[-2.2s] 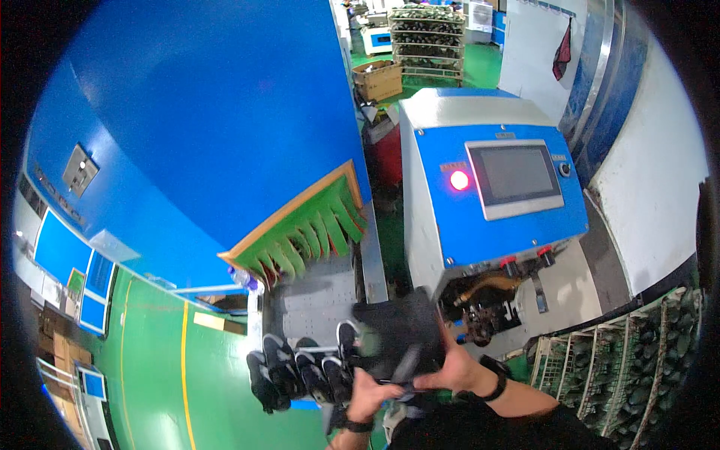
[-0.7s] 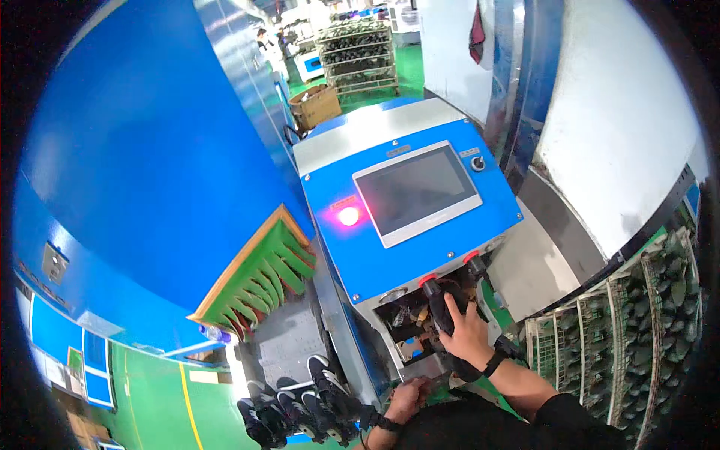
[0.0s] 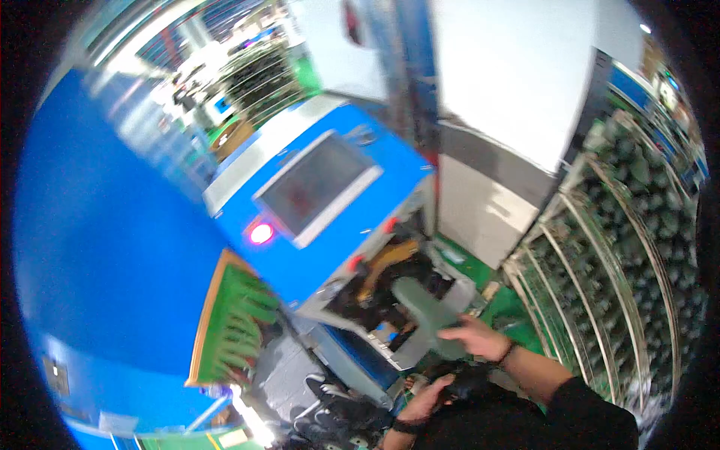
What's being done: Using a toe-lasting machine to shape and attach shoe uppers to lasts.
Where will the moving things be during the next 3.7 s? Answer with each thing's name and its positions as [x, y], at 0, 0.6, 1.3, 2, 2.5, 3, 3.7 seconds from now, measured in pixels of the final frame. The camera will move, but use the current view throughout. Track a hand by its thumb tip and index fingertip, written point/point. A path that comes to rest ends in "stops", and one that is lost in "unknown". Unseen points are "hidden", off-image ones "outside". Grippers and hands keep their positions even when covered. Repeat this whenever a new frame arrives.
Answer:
black and white sneaker: [467, 385] [505, 357] [507, 348] [379, 394] [366, 391] outside hidden
black and white sneaker: [335, 399] [335, 399] [335, 399] [335, 399] [339, 415] outside hidden
green shoe last: [428, 315] [608, 361] hidden hidden hidden hidden hidden
left hand: [450, 375]/[457, 376] [494, 343]/[484, 370] [504, 359]/[490, 357] [390, 432]/[377, 430] [385, 408]/[373, 415] outside outside
right hand: [446, 340]/[442, 324] [589, 376]/[606, 370] [606, 410]/[606, 409] [518, 312]/[515, 304] [500, 311]/[495, 301] [468, 321]/[460, 316] [377, 305]/[368, 301]

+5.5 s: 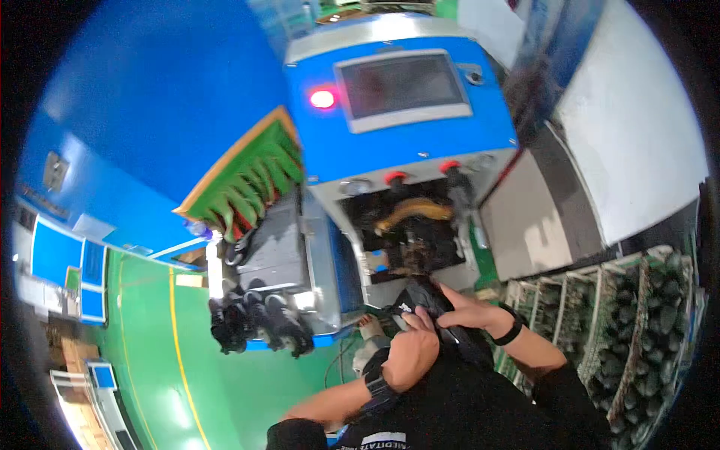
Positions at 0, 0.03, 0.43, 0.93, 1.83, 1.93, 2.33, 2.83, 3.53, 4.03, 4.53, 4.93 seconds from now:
black and white sneaker: [439, 315] [444, 315] [464, 320] [458, 269] [431, 239] [429, 251] [419, 358] [386, 329] [319, 354] [299, 290] stops
green shoe last: hidden hidden hidden hidden hidden hidden [424, 269] [511, 313] hidden hidden hidden hidden
black and white sneaker: [238, 247] [238, 247] [238, 247] [238, 247] [238, 247] [238, 247] [238, 247] [238, 247] [238, 247] [238, 247] [241, 238] [244, 228]
left hand: [420, 333]/[415, 307] [425, 336]/[422, 311] [453, 334]/[445, 330] [416, 322]/[406, 325] [379, 304]/[381, 313] [388, 306]/[391, 313] [410, 317]/[417, 330] [368, 320]/[370, 322] [315, 364]/[316, 353] [316, 321]/[307, 328] [246, 243]/[232, 230] [254, 246]/[242, 241]
right hand: [437, 323]/[426, 279] [442, 324]/[431, 281] [462, 325]/[460, 284] [451, 273]/[460, 226] [411, 258]/[429, 218] [414, 273]/[430, 233] [427, 330]/[449, 296] [521, 333]/[508, 334] [543, 304]/[540, 310] [411, 195]/[408, 166] [347, 185]/[355, 140] [341, 192]/[347, 152]

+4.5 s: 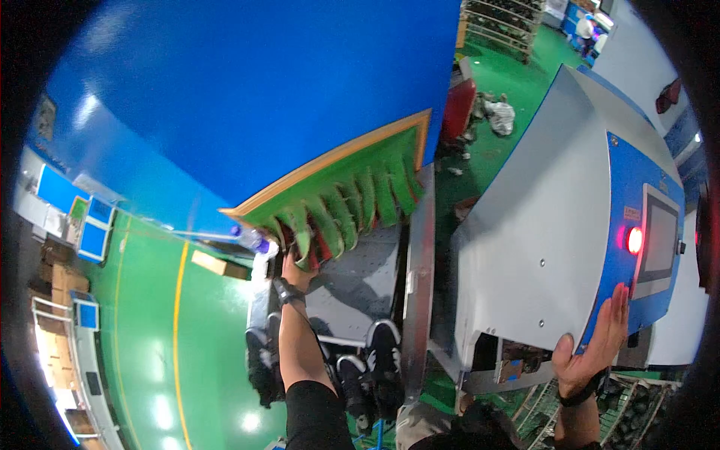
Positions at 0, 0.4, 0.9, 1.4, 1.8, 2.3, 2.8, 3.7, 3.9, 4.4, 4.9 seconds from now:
black and white sneaker: [385, 366] [385, 366] [385, 366] [385, 366] [385, 366] [385, 366] [385, 366] hidden hidden [383, 361] [380, 429]
black and white sneaker: [330, 285] [352, 291] [530, 434] [576, 400] [558, 373] [557, 375] [507, 449] [539, 434] [516, 423] [416, 370] [412, 444]
green shoe last: hidden [327, 288] [489, 411] hidden hidden hidden [546, 385] hidden hidden hidden hidden
left hand: [315, 267]/[300, 245] [358, 315]/[334, 295] [492, 442]/[494, 425] [514, 423]/[512, 428] [494, 391]/[497, 394] [492, 399]/[492, 403] [507, 418]/[506, 429] [529, 423]/[517, 426] [496, 427]/[486, 416] [403, 416]/[392, 404] outside
right hand: [571, 335]/[611, 295] [557, 336]/[601, 308] [535, 414]/[522, 420] [565, 396]/[592, 355] [549, 369]/[576, 330] [548, 363]/[586, 333] outside/[545, 423] [582, 431]/[590, 426] [585, 429]/[588, 425] [545, 404]/[542, 409] [532, 380]/[527, 380]

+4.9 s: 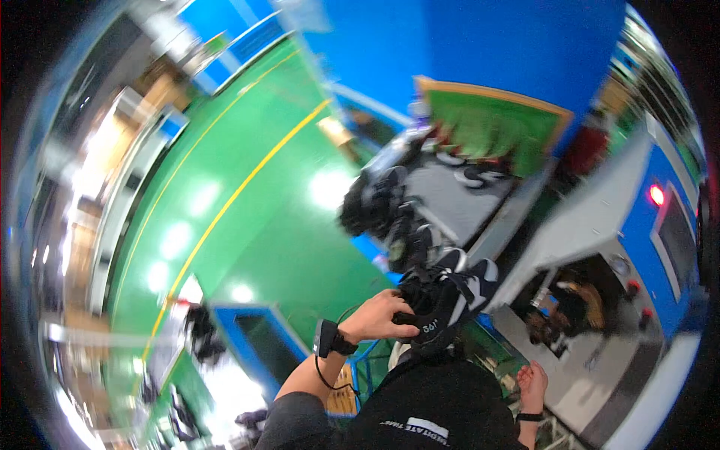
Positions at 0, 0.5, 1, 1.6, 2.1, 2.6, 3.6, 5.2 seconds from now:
black and white sneaker: [433, 281] [216, 400] hidden hidden hidden hidden hidden hidden
black and white sneaker: [456, 304] [242, 394] hidden hidden hidden hidden hidden hidden
black and white sneaker: [481, 178] [481, 178] [481, 178] [503, 176] [553, 304] [548, 388] [575, 333] [504, 379]
green shoe last: hidden hidden hidden hidden [530, 271] [540, 352] hidden outside
left hand: [415, 329]/[408, 313] [239, 415]/[230, 408] [378, 267]/[377, 254] [493, 198]/[485, 179] [522, 323]/[518, 305] [520, 357]/[510, 370] [499, 330]/[490, 332] [503, 362]/[492, 360]
right hand: [535, 362]/[530, 361] [520, 344]/[519, 341] [628, 289]/[640, 272] [604, 248]/[635, 238] [538, 323]/[580, 290] [556, 385]/[555, 365] [566, 324]/[598, 310] outside

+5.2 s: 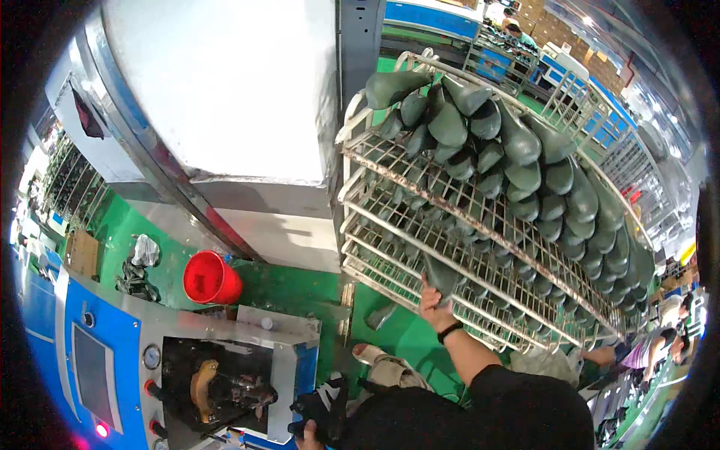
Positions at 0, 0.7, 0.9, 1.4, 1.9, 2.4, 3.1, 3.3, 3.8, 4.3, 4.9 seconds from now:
black and white sneaker: [323, 407] outside outside stops
black and white sneaker: hidden hidden hidden outside outside outside [280, 394] [255, 391] [238, 385] [246, 396] [327, 442]
left hand: [309, 423]/[317, 422] outside outside outside outside outside [315, 448]/outside [287, 440]/[297, 442] [270, 419]/[277, 417] [281, 427]/[294, 427] [316, 440]/[325, 435]
right hand: [445, 280]/[428, 280] [296, 361]/[298, 361] [202, 421]/[191, 418] [158, 440]/[134, 429] [159, 441]/[137, 431] outside [281, 381]/[257, 355] [257, 395]/[221, 363] [237, 387]/[198, 369] [250, 398]/[211, 374] [269, 430]/[263, 407]

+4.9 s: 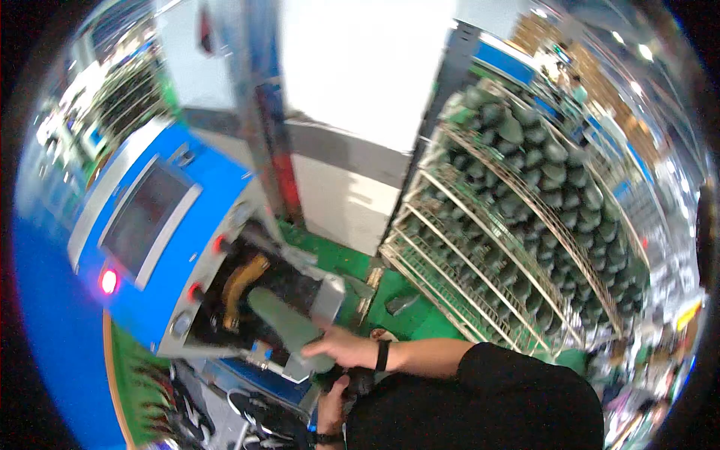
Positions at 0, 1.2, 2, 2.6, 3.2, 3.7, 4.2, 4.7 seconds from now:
black and white sneaker: [264, 414] [264, 414] outside hidden hidden hidden hidden hidden
black and white sneaker: [351, 385] [272, 413] outside hidden hidden hidden hidden hidden
black and white sneaker: [191, 414] [191, 414] [191, 414] [191, 414] [185, 398] [198, 405] [281, 362] [353, 320]
left hand: [343, 378]/[348, 380] [313, 437]/[300, 439] outside outside [199, 408]/[180, 415] [206, 412]/[203, 407] [292, 384]/[277, 383] [386, 376]/[380, 388]
right hand: [305, 350]/[300, 331] [439, 277]/[440, 282] [346, 310]/[344, 311] [317, 324]/[319, 326] [182, 330]/[161, 305] [183, 348]/[160, 325] [293, 373]/[249, 335] [352, 309]/[326, 294]

